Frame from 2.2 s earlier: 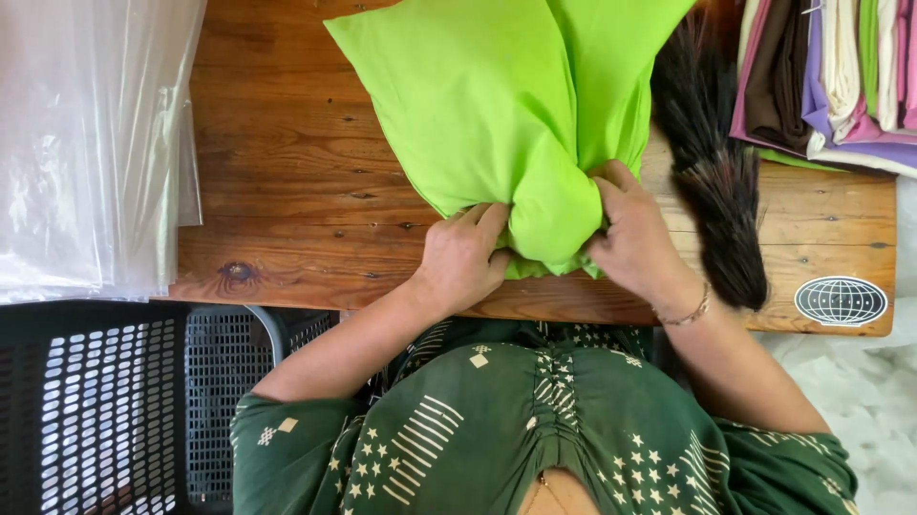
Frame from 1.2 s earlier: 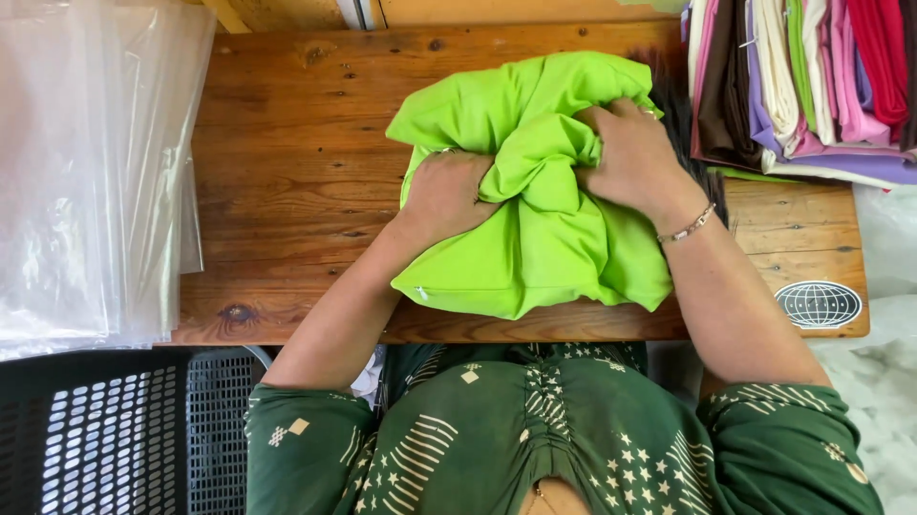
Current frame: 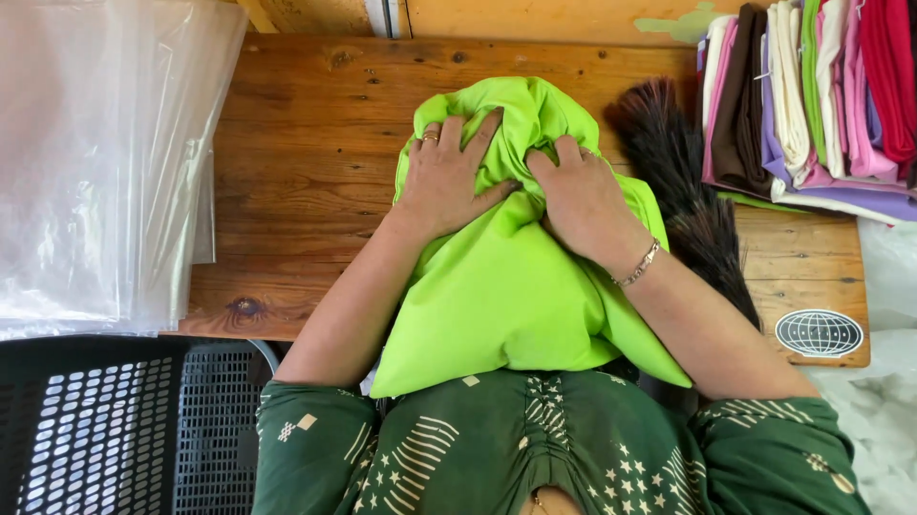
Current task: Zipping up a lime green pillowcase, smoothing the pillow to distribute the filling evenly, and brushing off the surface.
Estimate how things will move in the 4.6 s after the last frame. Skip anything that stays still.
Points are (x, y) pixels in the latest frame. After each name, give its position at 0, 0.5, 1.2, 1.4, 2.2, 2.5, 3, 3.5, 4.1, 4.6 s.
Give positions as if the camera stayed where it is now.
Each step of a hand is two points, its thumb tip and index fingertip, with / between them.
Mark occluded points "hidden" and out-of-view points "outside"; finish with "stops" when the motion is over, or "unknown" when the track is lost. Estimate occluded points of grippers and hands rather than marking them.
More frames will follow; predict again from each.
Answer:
lime green pillow: (523, 236) (527, 211) (525, 213) (517, 208) (527, 210) (527, 210) (530, 212) (529, 213) (511, 196) (540, 194)
left hand: (513, 187)/(497, 111) (461, 132)/(455, 125) (472, 141)/(449, 119) (498, 170)/(473, 100) (499, 169)/(471, 96) (493, 163)/(465, 109) (495, 161)/(464, 109) (472, 152)/(461, 131) (463, 147)/(449, 83) (487, 203)/(480, 171)
right hand: (552, 195)/(539, 169) (481, 229)/(495, 151) (490, 205)/(545, 89) (521, 198)/(540, 128) (583, 185)/(580, 157) (588, 188)/(578, 157) (575, 191)/(576, 155) (573, 194)/(582, 156) (559, 254)/(588, 143) (658, 223)/(646, 189)

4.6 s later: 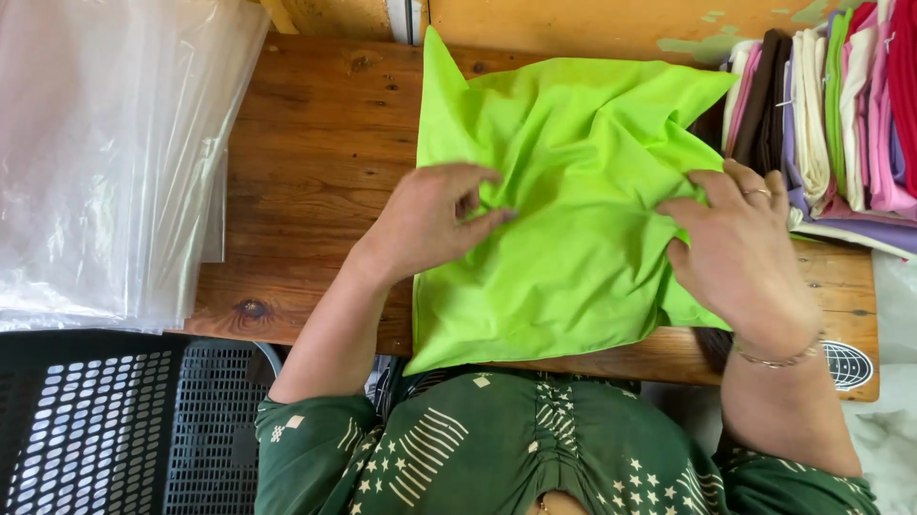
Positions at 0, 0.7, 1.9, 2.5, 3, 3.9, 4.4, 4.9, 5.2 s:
lime green pillow: (559, 212) (578, 210) (567, 241) (540, 232) (543, 229) (542, 229) (553, 233) (568, 193) (564, 234)
left hand: (506, 218)/(501, 186) (554, 217)/(504, 209) (518, 182)/(483, 98) (522, 207)/(514, 198) (537, 226)/(520, 163) (545, 227)/(526, 160) (509, 206)/(491, 186) (499, 235)/(465, 213) (510, 172)/(479, 111)
right hand: (675, 248)/(665, 214) (624, 216)/(628, 157) (651, 165)/(674, 114) (547, 216)/(541, 150) (550, 215)/(564, 169) (538, 188)/(560, 155) (576, 198)/(615, 150) (749, 183)/(710, 163) (628, 187)/(659, 119)

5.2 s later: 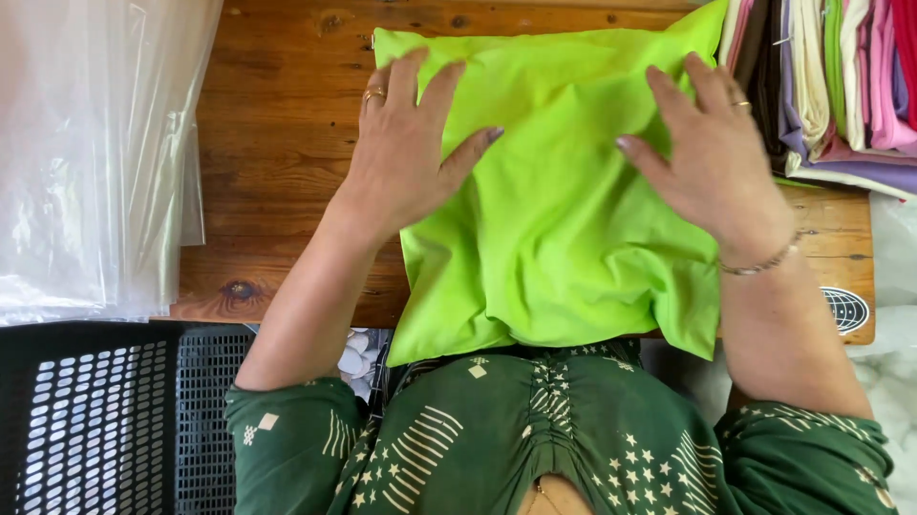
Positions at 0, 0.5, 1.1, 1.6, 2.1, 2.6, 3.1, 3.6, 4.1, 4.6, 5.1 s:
lime green pillow: (556, 193) (558, 195) (541, 203) (525, 195) (541, 203) (538, 206) (519, 175) (528, 164) (551, 202) (532, 208) (529, 211)
left hand: (496, 129)/(459, 65) (499, 153)/(516, 128) (552, 178)/(529, 87) (508, 153)/(475, 135) (509, 180)/(482, 188) (538, 208)/(537, 142) (539, 182)/(495, 76) (527, 185)/(513, 109) (530, 158)/(510, 84) (539, 217)/(535, 145) (535, 197)/(524, 156)
right hand: (620, 140)/(649, 65) (567, 123)/(606, 87) (600, 114)/(673, 41) (596, 127)/(631, 69) (647, 145)/(624, 138) (580, 250)/(570, 210) (591, 231)/(629, 134) (561, 222)/(592, 162) (600, 207)/(631, 119) (520, 213)/(524, 129) (521, 187)/(526, 162)

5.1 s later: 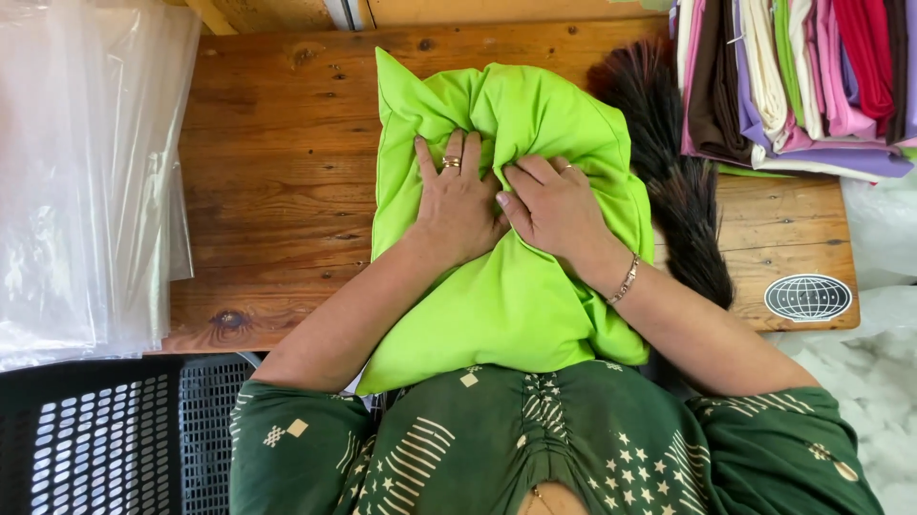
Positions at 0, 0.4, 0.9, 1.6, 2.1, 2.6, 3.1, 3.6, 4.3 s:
lime green pillow: (509, 222) (520, 209) (512, 225) (519, 213) (512, 218) (527, 220) (487, 187) (516, 211) (518, 201)
dark feather duster: (673, 175) (673, 175) (673, 175) (673, 175) (673, 175) (673, 175) (678, 173) (603, 202) (484, 249)
left hand: (513, 208)/(500, 168) (476, 131)/(448, 93) (478, 149)/(453, 153) (512, 166)/(490, 104) (507, 172)/(483, 114) (474, 161)/(458, 160) (519, 232)/(488, 145) (525, 290)/(512, 218) (518, 256)/(455, 178)
right hand: (499, 199)/(502, 174) (570, 127)/(596, 101) (548, 134)/(554, 133) (546, 204)/(545, 140) (567, 231)/(538, 174) (602, 244)/(601, 218) (695, 243)/(738, 194) unknown

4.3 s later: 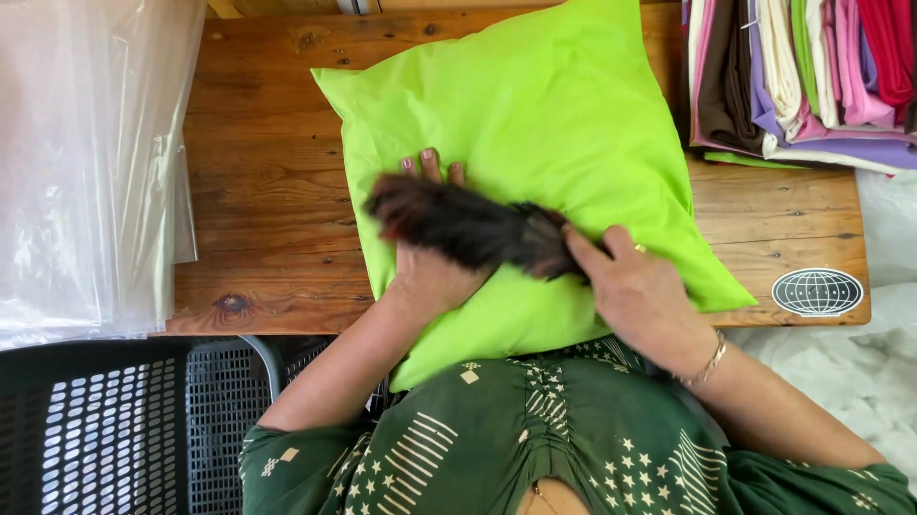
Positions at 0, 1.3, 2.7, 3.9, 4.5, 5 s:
lime green pillow: (519, 186) (515, 185) (482, 165) (480, 173) (501, 193) (510, 190)
dark feather duster: (480, 229) (566, 182) (584, 123) (651, 115) (622, 114) (629, 137)
left hand: (518, 241)/(456, 161) (427, 138)/(431, 127) (470, 184)/(441, 131) (472, 192)/(424, 148) (524, 300)/(497, 235) (513, 221)/(482, 146)
right hand: (613, 261)/(587, 231) (673, 254)/(678, 233) (670, 217)/(654, 180) (675, 212)/(684, 188) (677, 209)/(693, 165) (695, 231)/(686, 189)

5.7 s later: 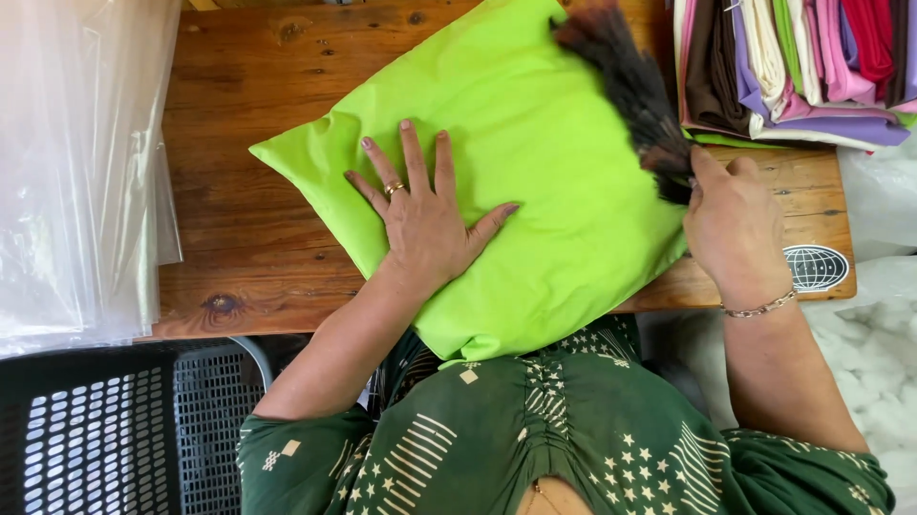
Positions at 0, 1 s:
left hand: (511, 209)/(444, 131) (469, 167)/(409, 93)
right hand: (697, 191)/(690, 150) (658, 213)/(687, 182)

